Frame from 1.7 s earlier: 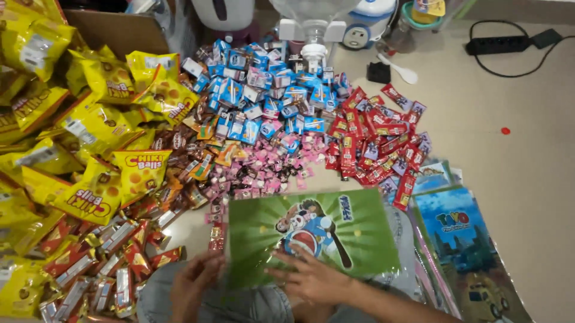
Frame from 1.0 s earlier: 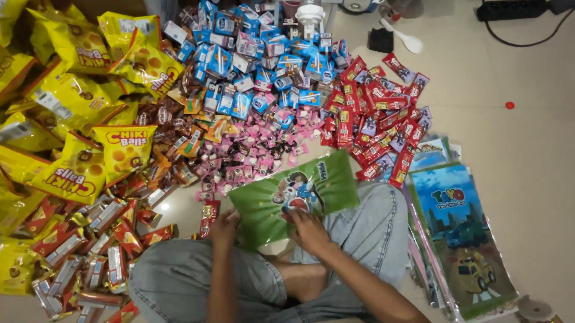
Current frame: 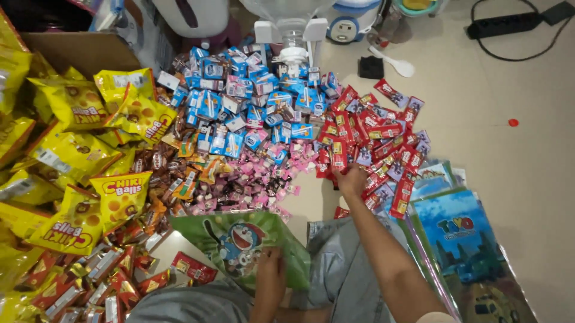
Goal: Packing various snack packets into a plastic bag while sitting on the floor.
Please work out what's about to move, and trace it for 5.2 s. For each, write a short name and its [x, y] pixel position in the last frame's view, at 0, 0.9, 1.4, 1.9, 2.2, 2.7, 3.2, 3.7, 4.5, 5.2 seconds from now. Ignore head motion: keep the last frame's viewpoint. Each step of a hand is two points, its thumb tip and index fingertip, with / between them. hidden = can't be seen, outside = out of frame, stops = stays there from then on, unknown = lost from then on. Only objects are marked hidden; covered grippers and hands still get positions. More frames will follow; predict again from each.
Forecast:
green Doraemon plastic bag: [241, 247] [209, 235] [201, 219] [208, 233] [216, 229] [232, 227] [231, 222] [233, 246] [226, 277] [232, 311]
small blue milk carton: hidden [316, 121] [315, 149] [307, 187] [255, 268] [268, 242] hidden hidden hidden hidden
red snack packet: [340, 156] [304, 133] [320, 144] [325, 197] [275, 292] [270, 272] [258, 239] [245, 260] outside outside
left hand: [280, 260]/[283, 254] [247, 261]/[253, 254] [232, 251]/[236, 241] [232, 279]/[223, 236] [245, 276]/[231, 232] [241, 295]/[251, 238] [233, 284]/[251, 265] [193, 283]/[209, 257] [169, 295]/[190, 287] outside/[208, 297]
right hand: [333, 169]/[352, 166] [301, 145]/[310, 123] [312, 156]/[325, 141] [317, 206]/[323, 174] [273, 287]/[269, 242] [271, 257]/[265, 226] [256, 229]/[259, 199] [271, 244]/[257, 222] [264, 293]/[245, 243] outside

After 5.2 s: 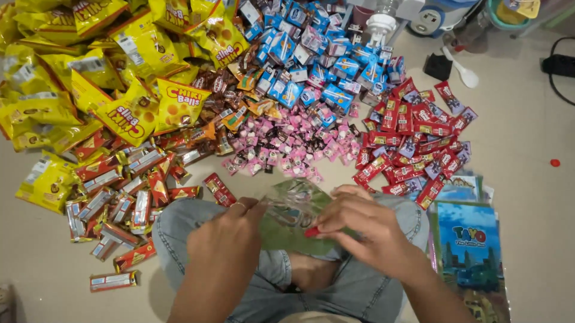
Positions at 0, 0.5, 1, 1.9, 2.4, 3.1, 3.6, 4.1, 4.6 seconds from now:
green Doraemon plastic bag: [295, 218] [299, 208] [283, 217] [273, 197] [287, 207] [294, 215] [290, 213] [295, 198] [288, 198]
small pink candy packets: hidden hidden hidden [318, 151] [339, 141] hidden hidden hidden hidden
left hand: [245, 232]/[264, 206] [244, 234]/[260, 203] [233, 220]/[247, 188] [231, 202]/[236, 169] [243, 208]/[256, 171] [251, 215]/[263, 177] [251, 212]/[262, 173] [177, 182]/[167, 160] [158, 180]/[155, 175]
right hand: [319, 234]/[320, 232] [339, 207]/[326, 193] [339, 153]/[333, 146] [320, 160]/[321, 153] [344, 143]/[341, 135] [341, 201]/[302, 186] [314, 205]/[304, 193] [343, 190]/[321, 175] [330, 201]/[309, 181]

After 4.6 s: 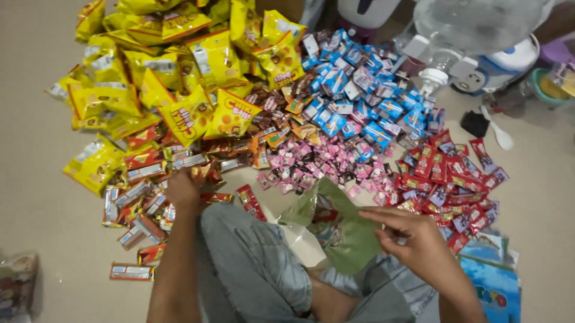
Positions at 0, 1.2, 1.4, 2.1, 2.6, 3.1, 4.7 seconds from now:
green Doraemon plastic bag: [334, 224] [335, 213] [339, 208] [355, 220] [339, 221] [334, 211] [342, 232]
yellow Chiki Balls packet: [232, 114] [232, 114] [232, 114] [232, 114] [232, 114] [236, 116] [348, 222]
red and gold wafer bar: [190, 176] [329, 199] [332, 190] [333, 201] [334, 209] [331, 204] hidden
orange snack packet: hidden hidden [262, 142] [361, 224] hidden hidden hidden
left hand: [193, 180]/[191, 175] [280, 140]/[268, 132] [276, 149]/[272, 140] [363, 233]/[358, 210] [230, 125]/[224, 127] [236, 122]/[222, 133] [325, 284]/[317, 187]
right hand: [377, 235]/[358, 212] [374, 229]/[359, 202] [374, 219]/[358, 193] [378, 238]/[362, 207] [377, 235]/[365, 203] [370, 233]/[355, 200] [383, 246]/[368, 205]

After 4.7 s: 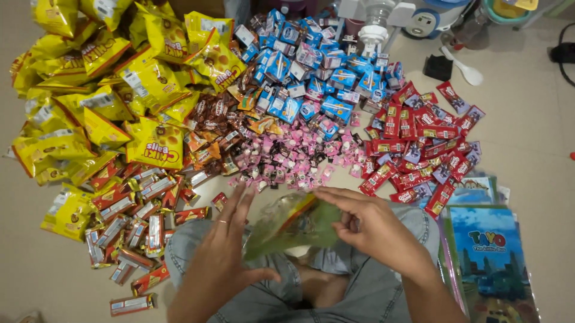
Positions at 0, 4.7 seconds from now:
blue Tayo plastic bag: [490, 262] [520, 254]
left hand: [286, 281]/[251, 190] [179, 267]/[161, 259]
right hand: [337, 229]/[311, 192] [497, 272]/[499, 273]

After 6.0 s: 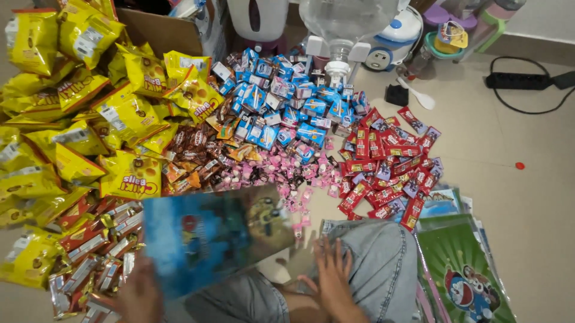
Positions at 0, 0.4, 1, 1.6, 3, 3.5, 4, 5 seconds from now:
blue Tayo plastic bag: [218, 238] [221, 229] [224, 219] [226, 222] [249, 208] [256, 219] [258, 228] [274, 248]
small blue milk carton: [311, 134] [311, 134] [311, 134] [312, 139] [298, 242] [287, 240] [267, 236] hidden
right hand: [297, 275]/[315, 239] [334, 239]/[351, 217] [326, 172]/[329, 158] [309, 154]/[322, 143] [300, 240]/[305, 240] [313, 229]/[309, 223] [298, 208]/[280, 196] [348, 194]/[367, 194]

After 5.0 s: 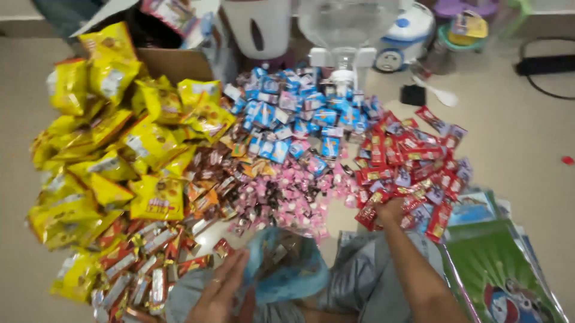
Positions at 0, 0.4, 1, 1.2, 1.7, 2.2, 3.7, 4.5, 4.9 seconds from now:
red snack packet: [388, 199] [388, 183] hidden hidden hidden hidden hidden hidden hidden
left hand: [251, 287]/[246, 248] [271, 294]/[259, 254] [265, 292]/[255, 253] [266, 296]/[255, 254] [264, 312]/[250, 264] [269, 307]/[255, 261] [272, 294]/[261, 253] [222, 254]/[230, 234] [225, 247]/[228, 244]
right hand: [370, 201]/[391, 199] [392, 188]/[399, 182] [328, 229]/[325, 215] [366, 168]/[357, 160] [335, 195]/[336, 189] [339, 189]/[338, 185] [309, 271]/[274, 265] [325, 248]/[303, 228] [325, 251]/[302, 231]

